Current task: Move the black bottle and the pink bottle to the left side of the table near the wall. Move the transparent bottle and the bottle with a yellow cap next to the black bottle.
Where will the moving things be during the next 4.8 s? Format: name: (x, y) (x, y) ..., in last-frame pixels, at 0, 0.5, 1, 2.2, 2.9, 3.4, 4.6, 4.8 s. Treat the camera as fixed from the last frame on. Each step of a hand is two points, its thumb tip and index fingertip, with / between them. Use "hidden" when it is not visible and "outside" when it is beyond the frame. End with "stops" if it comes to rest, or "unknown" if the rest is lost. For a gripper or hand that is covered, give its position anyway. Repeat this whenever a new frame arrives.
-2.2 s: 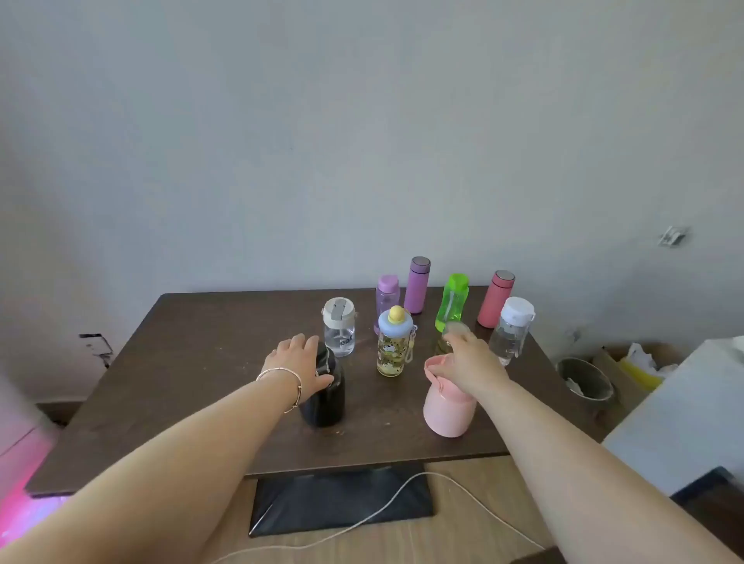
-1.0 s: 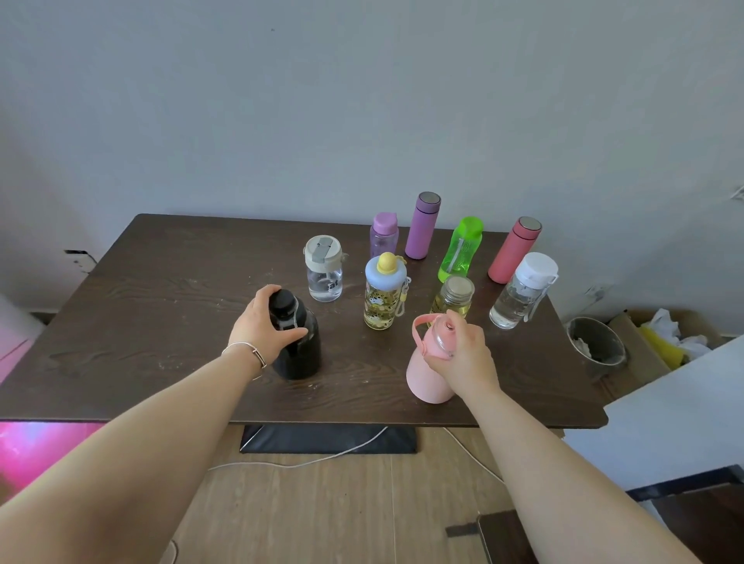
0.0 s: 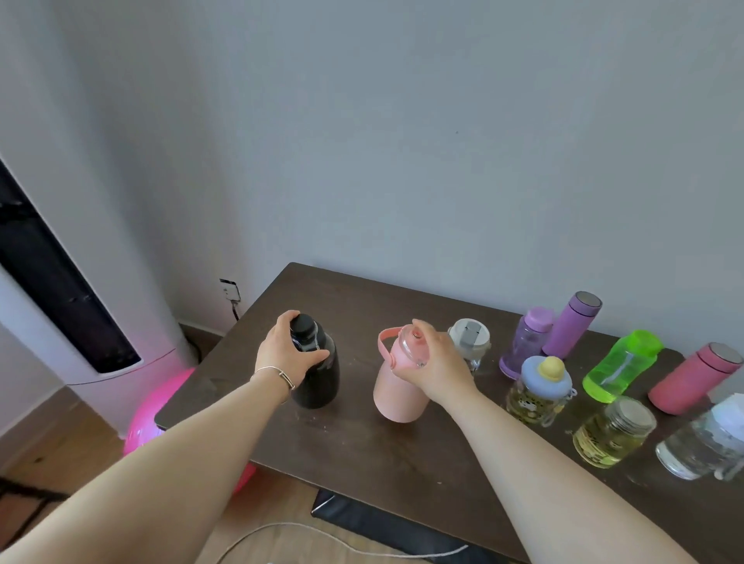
large black bottle: (313, 365) (284, 298) (299, 260) (313, 261) stops
wide pink bottle with handle: (401, 378) (351, 312) (350, 276) (351, 272) stops
left hand: (328, 354)/(299, 314) (291, 287)/(280, 255) (305, 249)/(295, 223) (314, 247)/(305, 222) (300, 263)/(298, 232) (326, 294)/(331, 259) (470, 353)/(465, 314) (476, 358)/(469, 323)
right hand: (394, 366)/(412, 321) (342, 301)/(364, 276) (339, 266)/(357, 251) (340, 263)/(356, 242) (344, 272)/(359, 243) (380, 300)/(402, 273) (516, 384)/(556, 356) (515, 388)/(554, 364)

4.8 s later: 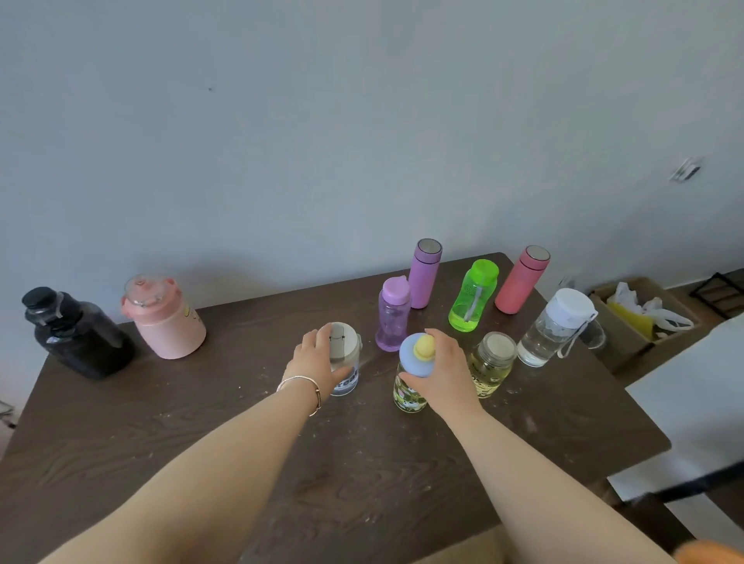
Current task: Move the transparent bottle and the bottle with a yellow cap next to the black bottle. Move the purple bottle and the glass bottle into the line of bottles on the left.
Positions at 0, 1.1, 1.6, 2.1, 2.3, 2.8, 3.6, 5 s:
clear bottle with grey-white flip lid: (342, 358) (226, 379) (55, 413) (51, 398) (59, 401) (60, 394) stops
patterned bottle with blue lid and yellow cap: (414, 373) (340, 358) (203, 369) (153, 372) (152, 372) (151, 374) (149, 377) (155, 377)
left hand: (353, 366)/(331, 328) (240, 383)/(201, 346) (61, 412)/(10, 379) (49, 404)/(20, 363) (55, 407)/(30, 368) (54, 402)/(28, 362) (56, 406)/(24, 359) (398, 349)/(382, 296)
right hand: (402, 380)/(426, 334) (327, 358)/(346, 313) (176, 374)/(195, 326) (117, 378)/(145, 333) (117, 379)/(146, 335) (117, 384)/(147, 338) (132, 393)/(150, 331) (484, 367)/(506, 329)

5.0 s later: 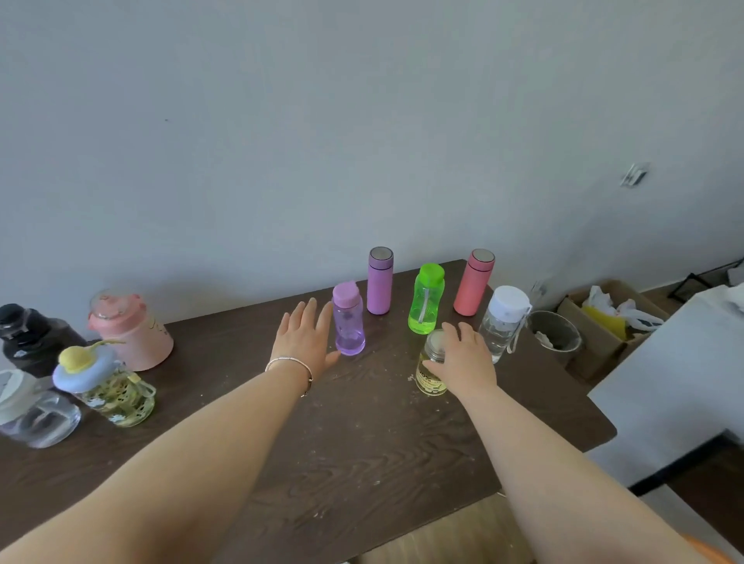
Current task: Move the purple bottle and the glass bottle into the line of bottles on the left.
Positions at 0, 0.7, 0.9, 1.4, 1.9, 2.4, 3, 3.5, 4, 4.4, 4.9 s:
translucent purple bottle: (349, 319) (349, 314) (349, 314) (307, 343) (156, 420) outside outside outside outside stops
yellowish glass bottle with metal lid: (432, 364) (436, 366) (436, 365) (408, 361) (286, 387) (144, 425) (100, 447) (104, 450) stops
left hand: (340, 346)/(325, 298) (357, 321)/(335, 295) (358, 321)/(336, 295) (317, 348)/(290, 322) (165, 424)/(125, 401) outside outside outside outside outside (114, 473)/(89, 415)
right hand: (424, 361)/(445, 325) (420, 362)/(448, 335) (420, 361)/(446, 336) (395, 363)/(415, 329) (257, 397)/(284, 349) (88, 442)/(132, 385) (39, 466)/(84, 413) (42, 468)/(91, 414) (49, 473)/(96, 411) (79, 478)/(104, 401) (232, 441)/(254, 390)

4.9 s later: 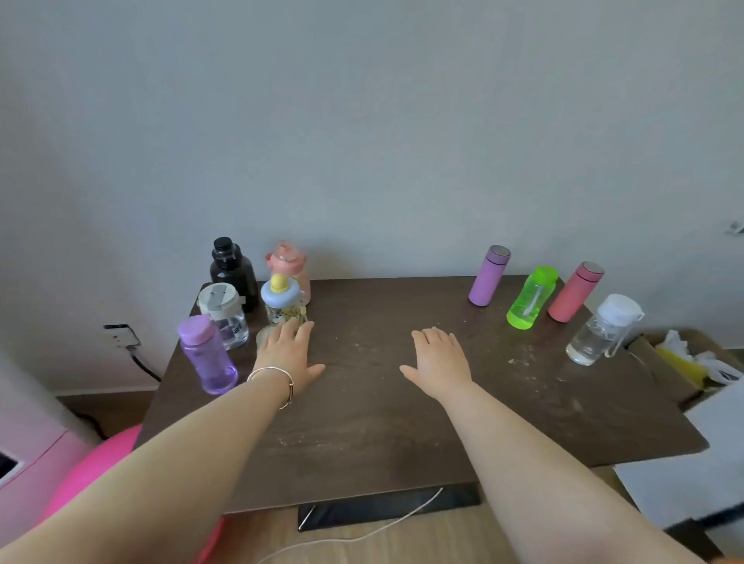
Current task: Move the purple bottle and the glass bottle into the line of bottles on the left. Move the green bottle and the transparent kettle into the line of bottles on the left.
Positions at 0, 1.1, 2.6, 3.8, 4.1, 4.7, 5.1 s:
bright green bottle: (531, 298) (531, 298) (544, 313) (396, 385) (316, 405) (194, 408) (201, 401)
clear bottle with white cap and strap: (603, 329) (603, 329) (593, 340) (480, 391) (400, 404) (270, 395) (262, 390)
left hand: (324, 362)/(308, 318) (568, 316)/(545, 274) (561, 310)/(554, 276) (413, 391)/(394, 337) (325, 414)/(306, 355) (190, 413)/(171, 365) (196, 406)/(177, 359)
right hand: (401, 361)/(416, 329) (628, 341)/(649, 319) (600, 326)/(626, 300) (479, 389)/(503, 341) (391, 403)/(418, 351) (251, 394)/(278, 344) (243, 391)/(270, 343)

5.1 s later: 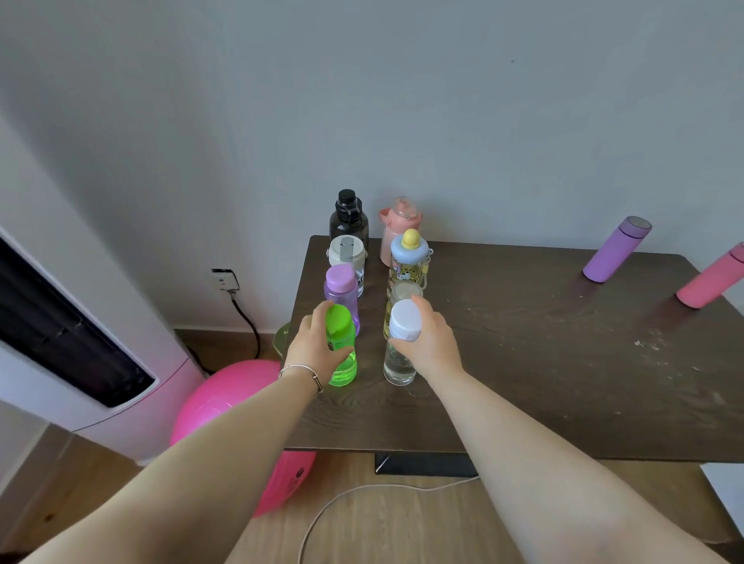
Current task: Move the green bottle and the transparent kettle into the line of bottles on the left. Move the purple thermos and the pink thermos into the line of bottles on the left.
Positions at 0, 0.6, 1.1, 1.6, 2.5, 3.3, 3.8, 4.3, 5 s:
purple thermos: (616, 249) (616, 249) (616, 249) (616, 249) (616, 249) (616, 249) (614, 248) (617, 245) (610, 263)
pink thermos: (711, 279) (711, 279) (711, 279) (711, 279) (711, 279) (711, 279) (719, 276) (723, 272) (738, 282)
left hand: (350, 350)/(331, 304) (357, 353)/(340, 305) (376, 348)/(362, 300) (487, 342)/(485, 289) (685, 324)/(676, 281) (661, 257)/(647, 219) (639, 247)/(610, 231) (640, 248)/(616, 236) (636, 267)/(610, 251)
right hand: (392, 341)/(414, 298) (398, 348)/(413, 302) (430, 355)/(439, 299) (564, 355)/(579, 322) outside outside (724, 270)/outside (726, 265)/outside outside

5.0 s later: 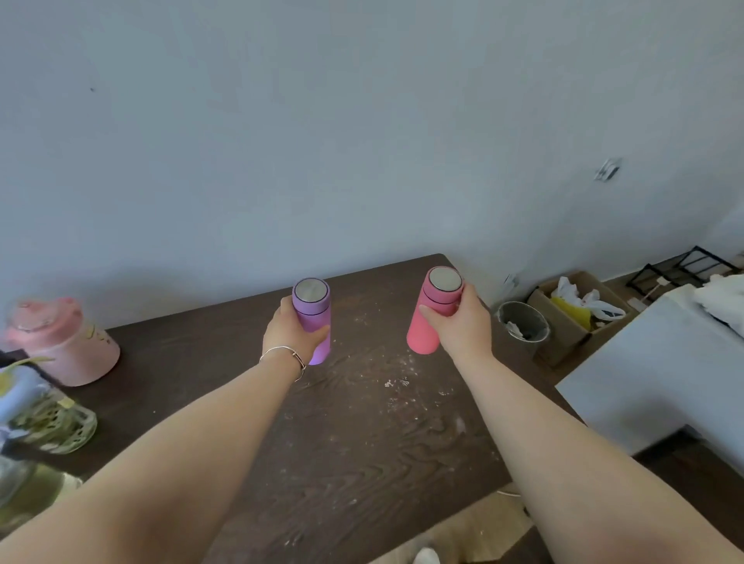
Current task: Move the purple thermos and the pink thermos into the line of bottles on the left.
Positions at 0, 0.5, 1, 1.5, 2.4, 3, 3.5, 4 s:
purple thermos: (313, 321) (292, 388) outside outside outside outside outside outside
pink thermos: (432, 310) (435, 389) (387, 526) outside outside outside outside outside
left hand: (326, 326)/(302, 311) (310, 403)/(276, 385) outside outside outside outside outside outside
right hand: (425, 309)/(447, 291) (426, 394)/(451, 360) (373, 556)/(403, 492) outside outside outside outside outside

